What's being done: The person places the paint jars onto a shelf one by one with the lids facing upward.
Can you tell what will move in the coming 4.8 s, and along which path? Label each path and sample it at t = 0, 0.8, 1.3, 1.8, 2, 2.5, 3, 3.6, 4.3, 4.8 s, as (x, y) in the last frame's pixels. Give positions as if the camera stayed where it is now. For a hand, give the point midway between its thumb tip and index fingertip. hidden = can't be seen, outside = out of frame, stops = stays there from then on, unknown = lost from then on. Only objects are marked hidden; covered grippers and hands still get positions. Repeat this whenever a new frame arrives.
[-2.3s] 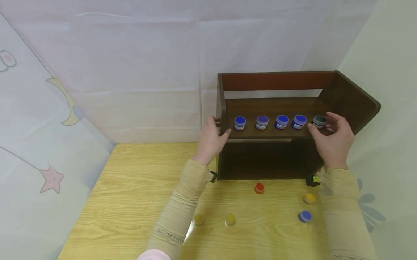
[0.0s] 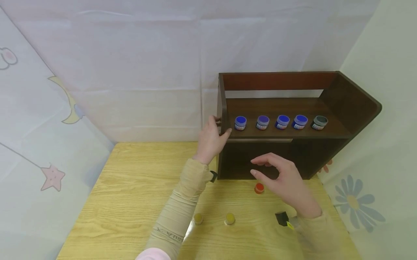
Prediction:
ochre yellow paint jar: (198, 219) (198, 219) (198, 219) (198, 219) (198, 219) (198, 219) (197, 220) (199, 216) (212, 197) (220, 187)
right hand: (256, 169) (220, 196) (205, 213) (199, 222) (199, 225) (199, 222) (197, 221) (200, 216) (212, 200) (220, 190)

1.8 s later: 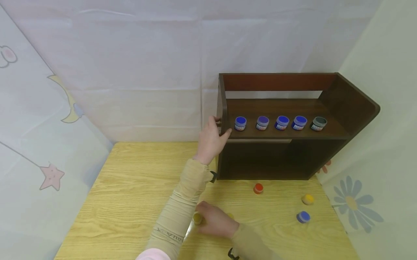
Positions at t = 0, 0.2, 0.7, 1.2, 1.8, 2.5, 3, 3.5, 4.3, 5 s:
ochre yellow paint jar: (197, 219) (197, 219) (197, 219) (196, 220) (198, 216) (211, 197) (219, 187) (226, 179) (237, 168) (238, 160)
right hand: (198, 222) (198, 224) (198, 222) (196, 221) (199, 216) (211, 200) (219, 190) (227, 180) (239, 169) (240, 160)

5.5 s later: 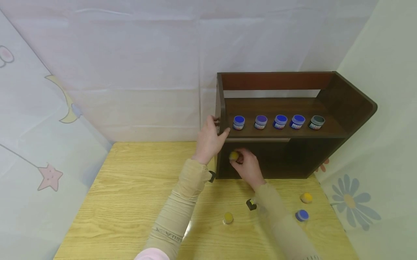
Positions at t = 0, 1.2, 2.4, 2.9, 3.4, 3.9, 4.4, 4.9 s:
ochre yellow paint jar: (234, 157) (231, 164) (227, 169) stops
right hand: (237, 157) (234, 164) (229, 170) (228, 170) (228, 169) (229, 167) (229, 164) (230, 160)

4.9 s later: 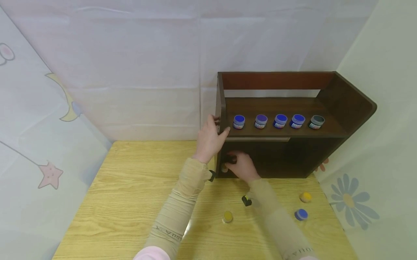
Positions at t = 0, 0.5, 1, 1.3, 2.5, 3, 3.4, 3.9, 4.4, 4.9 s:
right hand: (230, 159) (232, 157) (235, 160) (237, 163) (233, 191) (230, 204) (229, 211) (229, 218) stops

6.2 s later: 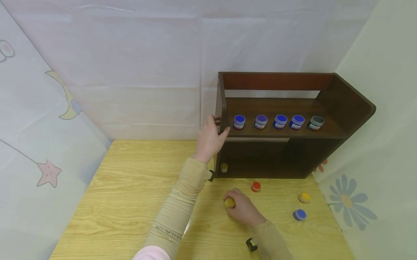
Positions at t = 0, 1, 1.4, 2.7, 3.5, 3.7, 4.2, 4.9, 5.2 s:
yellow paint jar: (229, 203) (233, 191) (238, 186) (250, 166) (248, 158) (246, 157) (244, 157) (242, 162) (241, 164)
right hand: (231, 206) (233, 191) (238, 187) (252, 168) (250, 158) (249, 156) (247, 157) (245, 160) (245, 163)

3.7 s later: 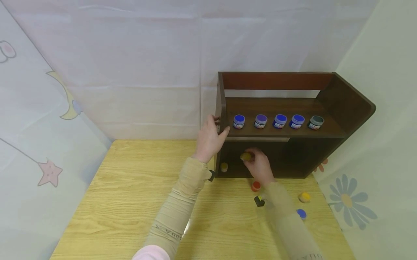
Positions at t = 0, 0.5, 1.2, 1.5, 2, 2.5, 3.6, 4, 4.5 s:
yellow paint jar: (246, 157) (245, 157) (242, 161) (241, 164) (240, 167) stops
right hand: (249, 156) (247, 157) (245, 160) (245, 163) (244, 166) (242, 166) (245, 162) (248, 158) (251, 153)

